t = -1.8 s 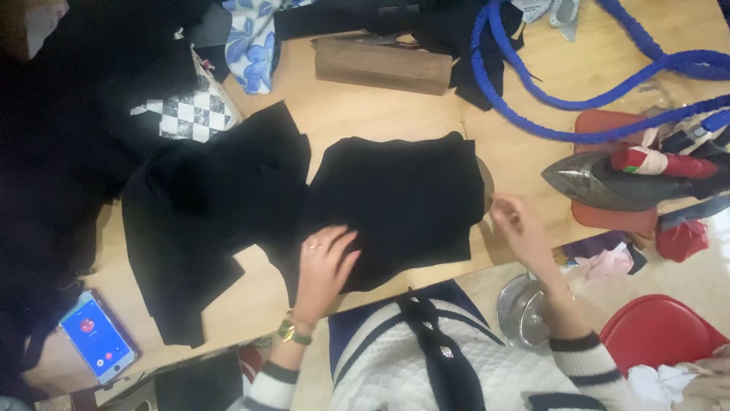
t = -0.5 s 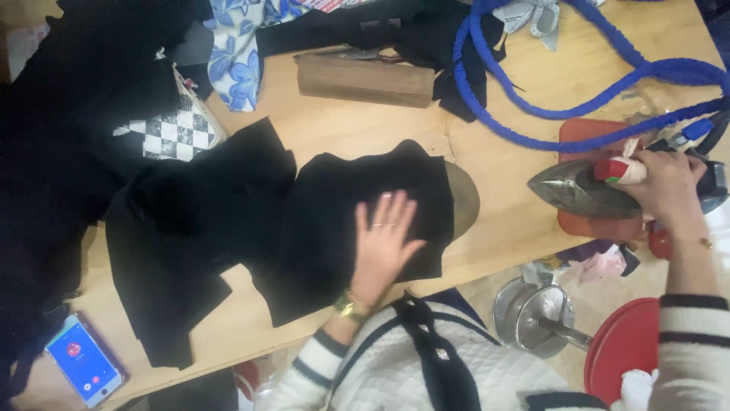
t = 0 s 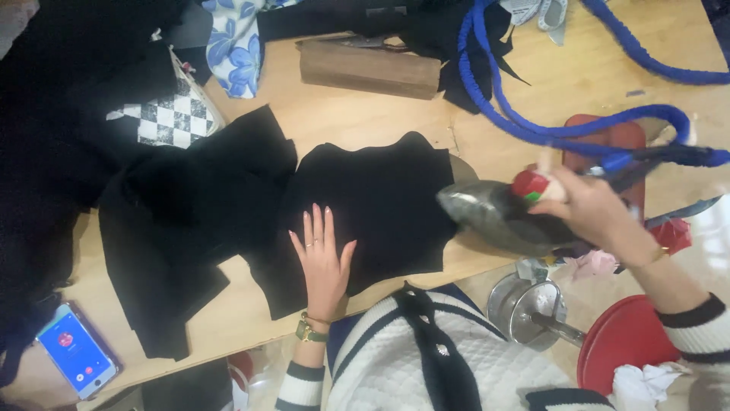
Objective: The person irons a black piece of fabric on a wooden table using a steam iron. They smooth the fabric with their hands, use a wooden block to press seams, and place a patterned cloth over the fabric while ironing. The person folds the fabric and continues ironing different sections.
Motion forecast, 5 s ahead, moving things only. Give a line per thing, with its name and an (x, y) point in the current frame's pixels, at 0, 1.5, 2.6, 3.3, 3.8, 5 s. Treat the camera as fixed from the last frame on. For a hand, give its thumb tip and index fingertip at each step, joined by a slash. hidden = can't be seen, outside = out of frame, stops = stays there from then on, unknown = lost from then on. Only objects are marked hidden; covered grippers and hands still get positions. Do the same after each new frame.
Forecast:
steam iron with red handle: (527, 215) (453, 194) (549, 193) (615, 182) stops
wooden block: (370, 70) (369, 66) (364, 155) (432, 196) (415, 162) (378, 93)
left hand: (356, 238)/(333, 208) (377, 88)/(389, 46) (383, 177)/(357, 127) (446, 217)/(445, 170) (426, 187)/(430, 135) (411, 270)/(408, 236)
right hand: (533, 212)/(542, 175) (433, 212)/(449, 183) (548, 194)/(529, 193) (602, 172)/(632, 160) (603, 170)/(641, 165) (458, 165)/(459, 149)

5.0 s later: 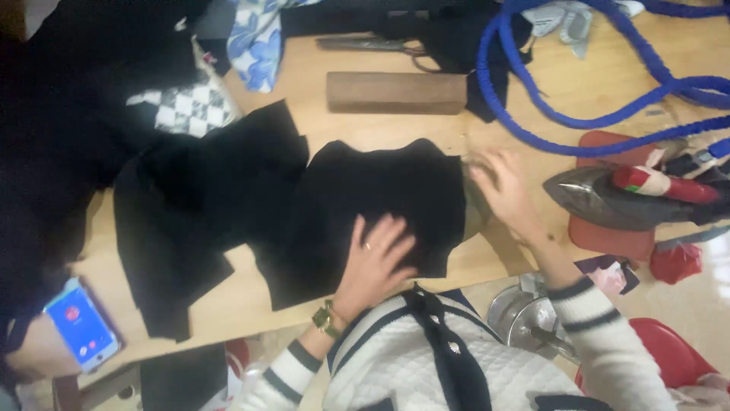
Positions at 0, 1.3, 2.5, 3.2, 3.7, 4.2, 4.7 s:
black fabric piece: (371, 217) (401, 206) (426, 198) (435, 195) (438, 197) (221, 267) (376, 226)
left hand: (415, 273)/(415, 239) (440, 279)/(428, 230) (388, 241)/(383, 206) (349, 230)/(360, 213) (325, 224)/(335, 205) (91, 259)/(73, 236) (457, 159)/(475, 116)
right hand: (471, 172)/(473, 155) (454, 187)/(463, 162) (431, 209)/(427, 188) (382, 277)/(393, 242) (440, 263)/(439, 260) (287, 311)/(293, 276) (460, 263)/(454, 260)

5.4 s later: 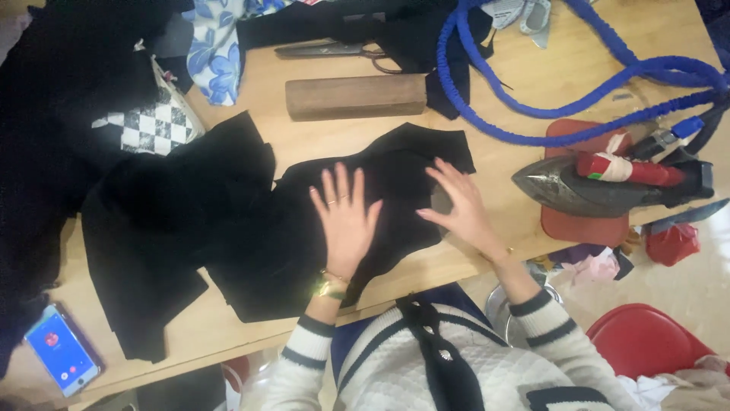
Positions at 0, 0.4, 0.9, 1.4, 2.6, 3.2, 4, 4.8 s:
black fabric piece: (348, 219) (361, 214) stops
steam iron with red handle: (607, 183) (607, 183) (607, 183) (607, 183) (526, 219) (511, 208) (501, 205) (527, 216)
left hand: (382, 202)/(361, 170) (416, 203)/(403, 165) (407, 205)/(398, 166) (442, 230)/(437, 195) (427, 221)/(414, 193) (422, 219)/(408, 193) (379, 199)/(377, 186) (375, 199)/(377, 183)
right hand: (416, 215)/(426, 169) (450, 220)/(463, 178) (442, 229)/(441, 194) (514, 211)/(526, 175) (511, 215)/(520, 193) (488, 211)/(499, 183) (477, 204)/(489, 183) (506, 214)/(521, 191)

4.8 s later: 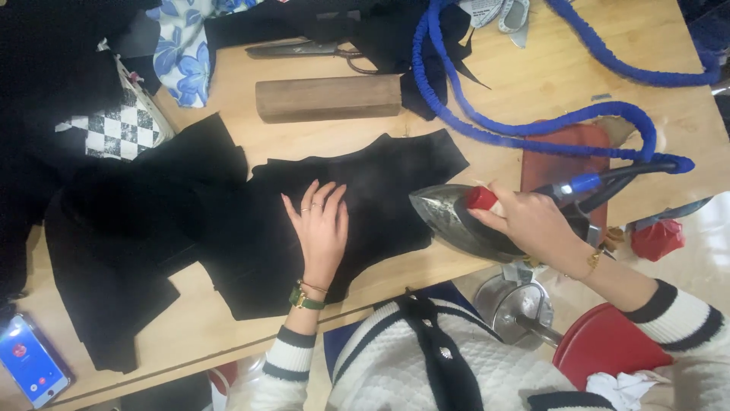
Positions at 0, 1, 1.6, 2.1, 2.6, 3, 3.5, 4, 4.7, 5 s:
black fabric piece: (333, 221) (333, 221) (333, 221) (333, 221) (327, 219) (328, 219) (325, 221) (348, 282) (350, 228) (351, 222)
steam iron with red handle: (496, 219) (576, 194) stops
left hand: (343, 204)/(345, 187) (402, 227)/(403, 208) (402, 230)/(404, 211) (392, 235)/(396, 215) (329, 299)/(318, 269) (294, 306)/(290, 293) (272, 303)/(279, 297) (228, 318)/(241, 316) (252, 166)/(250, 171) (355, 217)/(350, 195)
right hand: (473, 219)/(489, 195) (558, 181)/(575, 162) (431, 218)/(427, 179) (402, 241)/(390, 190) (416, 257)/(414, 227) (419, 248)/(412, 235) (412, 251)/(406, 228) (443, 289)/(436, 283) (434, 169)/(429, 155) (424, 199)/(429, 187)

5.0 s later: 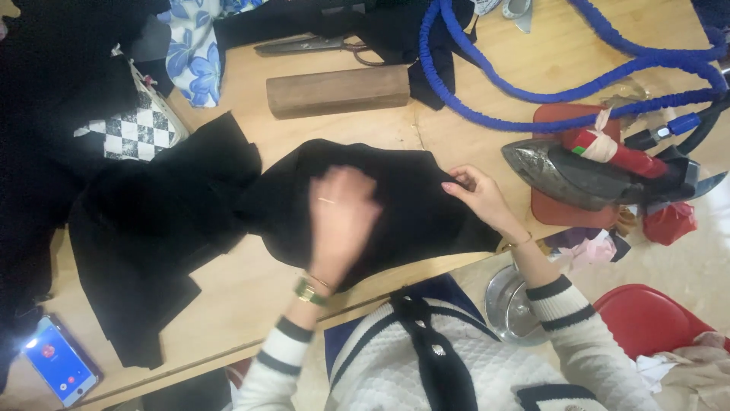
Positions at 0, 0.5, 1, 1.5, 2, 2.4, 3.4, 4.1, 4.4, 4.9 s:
black fabric piece: (371, 211) (367, 212) (367, 211) (334, 196) (332, 192) (333, 194) (338, 199) (342, 193) stops
left hand: (375, 205)/(369, 184) (432, 240)/(424, 203) (419, 245)/(413, 204) (354, 242)/(353, 198) (416, 248)/(392, 207) (395, 244)/(383, 211) (387, 263)/(373, 229) (400, 236)/(387, 202) (388, 242)/(371, 210) (370, 230)/(347, 194)
right hand: (443, 185)/(446, 173) (442, 176)/(444, 176) (456, 180)/(448, 161) (406, 199)/(407, 172) (406, 168)/(410, 170) (387, 227)/(384, 190) (408, 250)/(400, 218) (395, 223)/(399, 179) (404, 213)/(408, 162) (373, 222)/(374, 170)

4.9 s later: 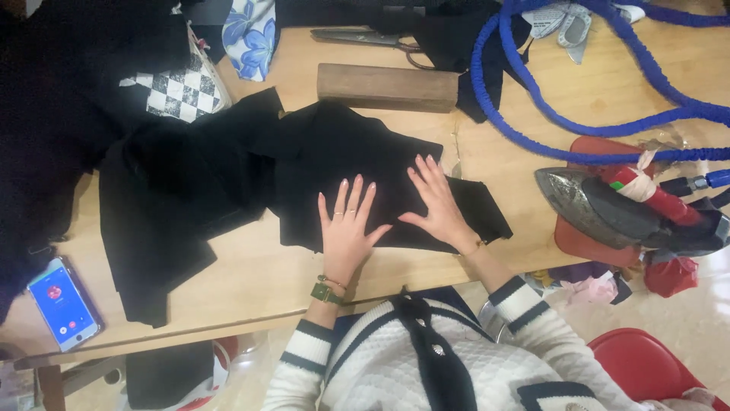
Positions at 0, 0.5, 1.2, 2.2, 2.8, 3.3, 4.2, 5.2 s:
black fabric piece: (371, 183) (367, 183) (355, 174) (357, 164) stops
steam iron with red handle: (625, 205) (625, 205) (625, 205) (625, 205) (625, 205) (625, 205) (625, 205) (506, 212)
blue and white floral cloth: (250, 38) (250, 38) (250, 38) (286, 12) (393, 293) (415, 260) (400, 213) (396, 212)
left hand: (391, 225)/(377, 185) (385, 229)/(366, 187) (396, 216)/(385, 172) (304, 64)/(303, 56) (370, 283)/(376, 264) (342, 261)/(342, 254) (412, 225)/(411, 192) (321, 188)/(304, 161)
right hand: (396, 218)/(407, 167) (408, 222)/(430, 156) (418, 181)/(421, 146) (430, 187)/(447, 147) (400, 287)/(387, 274) (474, 241)/(472, 239) (430, 212)/(441, 167) (504, 210)/(488, 216)

